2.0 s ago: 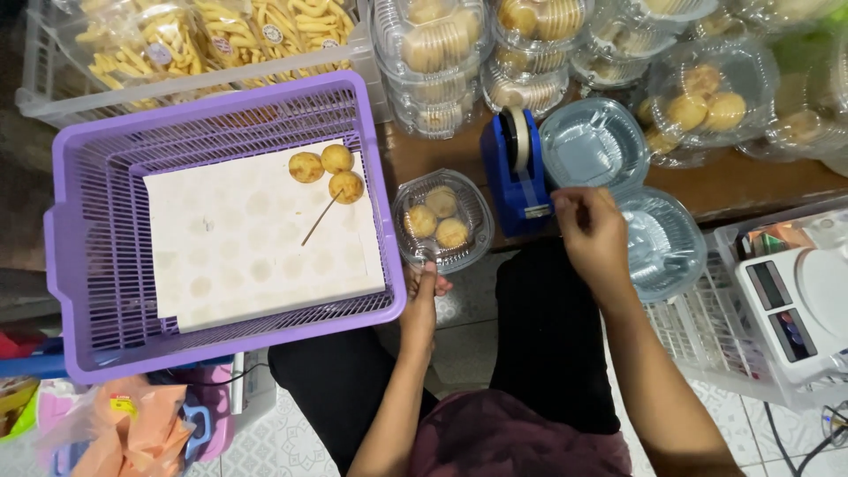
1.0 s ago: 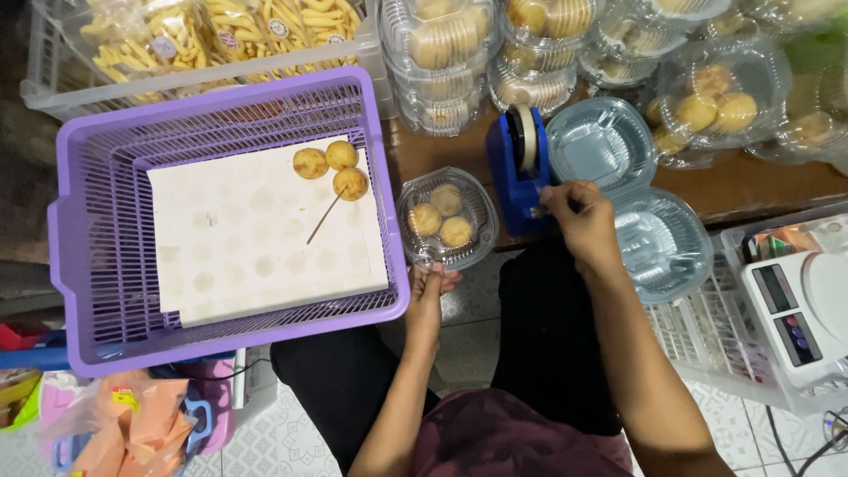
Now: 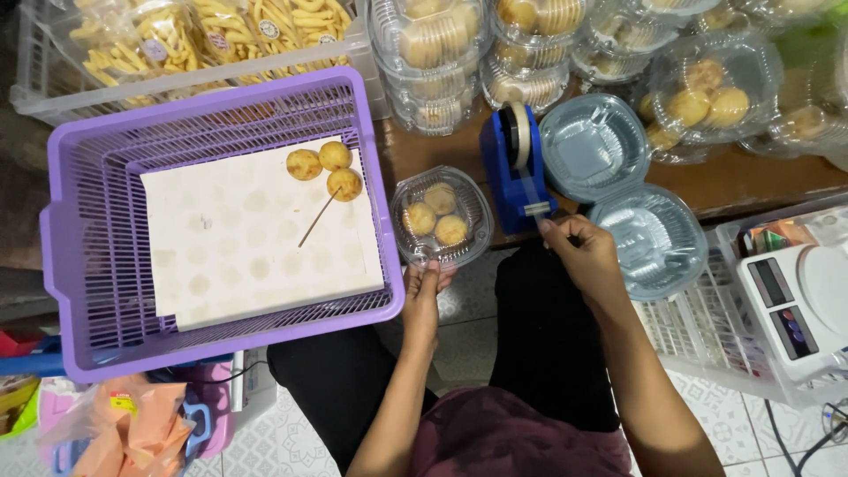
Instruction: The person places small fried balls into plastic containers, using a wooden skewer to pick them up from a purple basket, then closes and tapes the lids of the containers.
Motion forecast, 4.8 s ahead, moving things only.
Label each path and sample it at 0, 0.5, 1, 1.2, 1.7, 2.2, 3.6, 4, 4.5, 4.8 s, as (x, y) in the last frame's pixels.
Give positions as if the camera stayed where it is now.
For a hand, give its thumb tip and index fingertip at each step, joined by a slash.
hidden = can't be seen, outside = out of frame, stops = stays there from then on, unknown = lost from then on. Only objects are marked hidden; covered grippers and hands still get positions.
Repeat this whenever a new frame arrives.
strip of clear tape: (541, 219) (538, 220) (536, 219) (537, 218) (538, 218) (539, 218) (455, 272) (456, 271) (457, 266) (456, 264)
left hand: (433, 258)/(434, 256) (434, 260)/(435, 255) (433, 259)/(435, 253) (434, 259)/(435, 254) (435, 259)/(437, 255) (435, 259)/(438, 255) (447, 262)/(452, 256) (452, 261)/(454, 253) (456, 260)/(456, 257) (455, 257)/(454, 261)
right hand: (541, 224)/(546, 246) (535, 224)/(548, 244) (535, 223)/(550, 240) (537, 222)/(550, 239) (537, 221)/(550, 238) (538, 221)/(552, 235) (469, 268)/(465, 274) stops

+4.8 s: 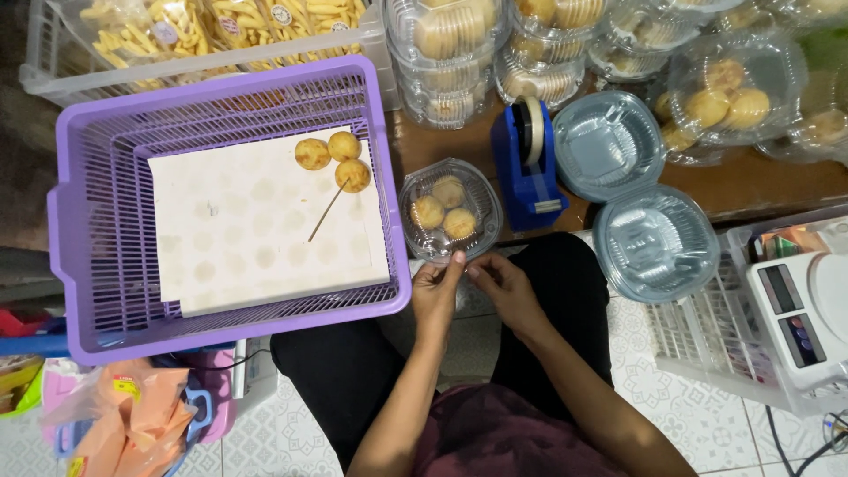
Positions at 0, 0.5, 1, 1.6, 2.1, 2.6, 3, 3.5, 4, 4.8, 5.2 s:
closed clear clamshell container with three fried balls: (450, 212) (450, 211) (451, 212) (455, 216) (455, 218) (454, 219) (456, 216) (460, 220) (468, 211) (729, 105) (809, 60)
left hand: (462, 253)/(461, 256) (463, 255)/(459, 259) (454, 258)/(456, 261) (456, 264)/(460, 265) (458, 262)/(461, 265) (456, 265)/(458, 267) (438, 257)/(434, 265) (442, 262)/(440, 261) (446, 257)/(446, 252) (669, 170)/(655, 168) (776, 114)/(735, 119)
right hand: (471, 264)/(467, 266) (467, 266)/(467, 269) (467, 262)/(468, 263) (466, 259)/(469, 254) (473, 262)/(464, 260) (480, 256)/(471, 252) (494, 242)/(485, 242) (493, 244)/(491, 246) (503, 243)/(499, 241) (756, 173)/(750, 179) (834, 121)/(826, 126)

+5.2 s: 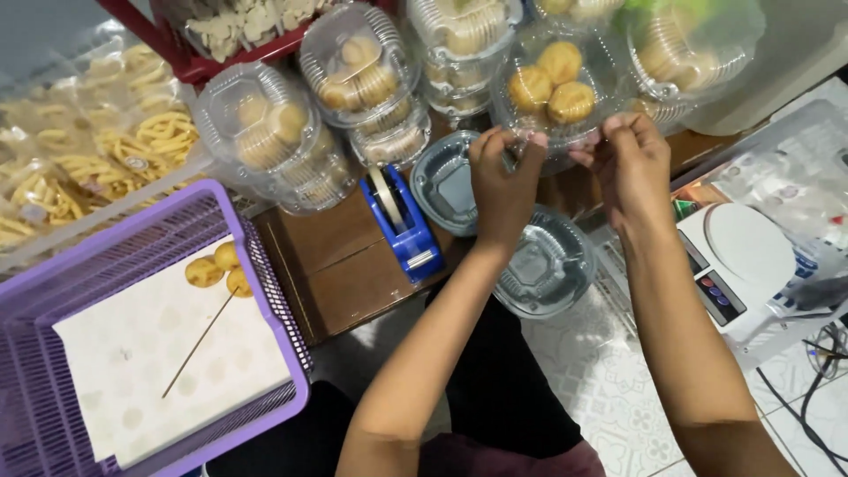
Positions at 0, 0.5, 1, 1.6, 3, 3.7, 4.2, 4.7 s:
closed clear clamshell container with three fried balls: (556, 86) (566, 75) stops
left hand: (546, 140)/(525, 148) (560, 123)/(535, 133) (556, 118)/(538, 133) (548, 125)/(531, 139) (544, 308)/(536, 303) (541, 314)/(535, 304) (533, 307)/(536, 304) (541, 311)/(536, 301)
right hand: (614, 121)/(612, 126) (625, 107)/(620, 113) (626, 102)/(620, 110) (628, 104)/(620, 115) (548, 313)/(547, 307) stops

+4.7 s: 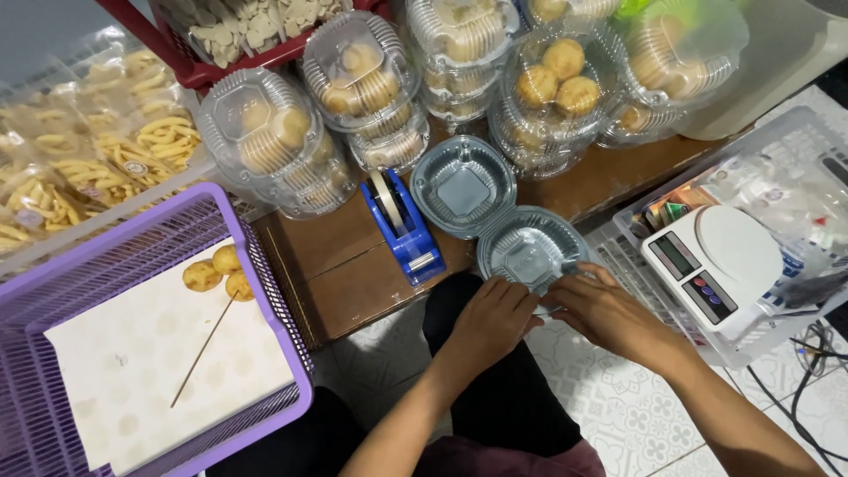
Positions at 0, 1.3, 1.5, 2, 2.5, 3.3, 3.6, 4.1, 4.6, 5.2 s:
left hand: (541, 311)/(536, 301) (537, 316)/(533, 301) (536, 317)/(533, 301) (537, 316)/(532, 302) (543, 319)/(534, 301) (568, 220)/(566, 233) (564, 221)/(563, 237) (567, 227)/(574, 234) (585, 234)/(586, 226) (596, 232)/(586, 227)
right hand: (548, 318)/(547, 309) (564, 253)/(584, 248) (567, 250)/(586, 246) (560, 254)/(580, 252) (569, 248)/(576, 249) (582, 235)/(581, 234) (582, 231)/(580, 234) (589, 230)/(585, 243) (593, 230)/(590, 244) (596, 234)/(589, 248)

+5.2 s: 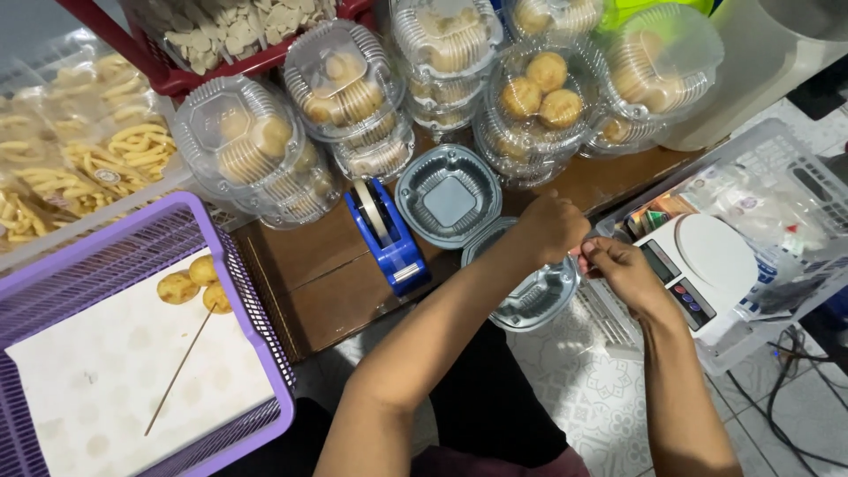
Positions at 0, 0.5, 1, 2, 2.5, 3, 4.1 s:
open clear clamshell container: (485, 233) (491, 231) (489, 220) (463, 204) (513, 216) (434, 268) outside
left hand: (583, 242)/(573, 237) (567, 231)/(572, 231) (543, 191)/(542, 197) (488, 134)/(475, 132) (464, 145)/(469, 149) (224, 283)/(203, 290) outside
right hand: (584, 245)/(576, 259) (581, 242)/(571, 256) (572, 248)/(568, 250) (560, 262)/(559, 242) (489, 301)/(529, 218) (440, 318)/(441, 281) outside

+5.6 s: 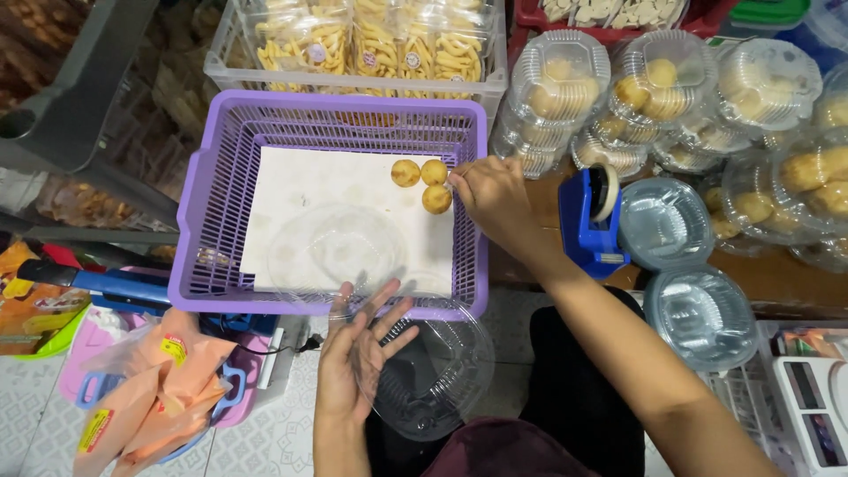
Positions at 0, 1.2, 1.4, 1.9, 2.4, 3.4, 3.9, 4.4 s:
open clear clamshell container: (382, 307) (400, 306) (398, 306) (380, 304) (382, 310) (397, 305) (391, 309) (385, 311)
wooden skewer: (449, 183) (450, 210) (452, 213) (483, 177) (456, 153) (456, 147) (447, 157) (430, 151)
golden fried ball: (436, 199) (372, 264) (371, 261) (342, 257) (353, 255) (380, 245) (371, 268) (367, 269)
golden fried ball: (433, 172) (433, 172) (433, 172) (433, 172) (433, 172) (371, 190) (360, 228) (349, 238)
left hand: (360, 315)/(355, 279) (352, 286)/(378, 261) (344, 287)/(359, 271) (322, 291)/(338, 272) (335, 291)/(345, 280) (348, 286)/(350, 265) (348, 290)/(349, 270) (342, 294)/(343, 270)
right hand: (453, 179)/(456, 181) (446, 200)/(433, 218) (450, 203)/(438, 219) (495, 165)/(474, 185) (455, 142)/(458, 154) (456, 137)/(440, 155) (449, 143)/(435, 166) (437, 138)/(436, 155)

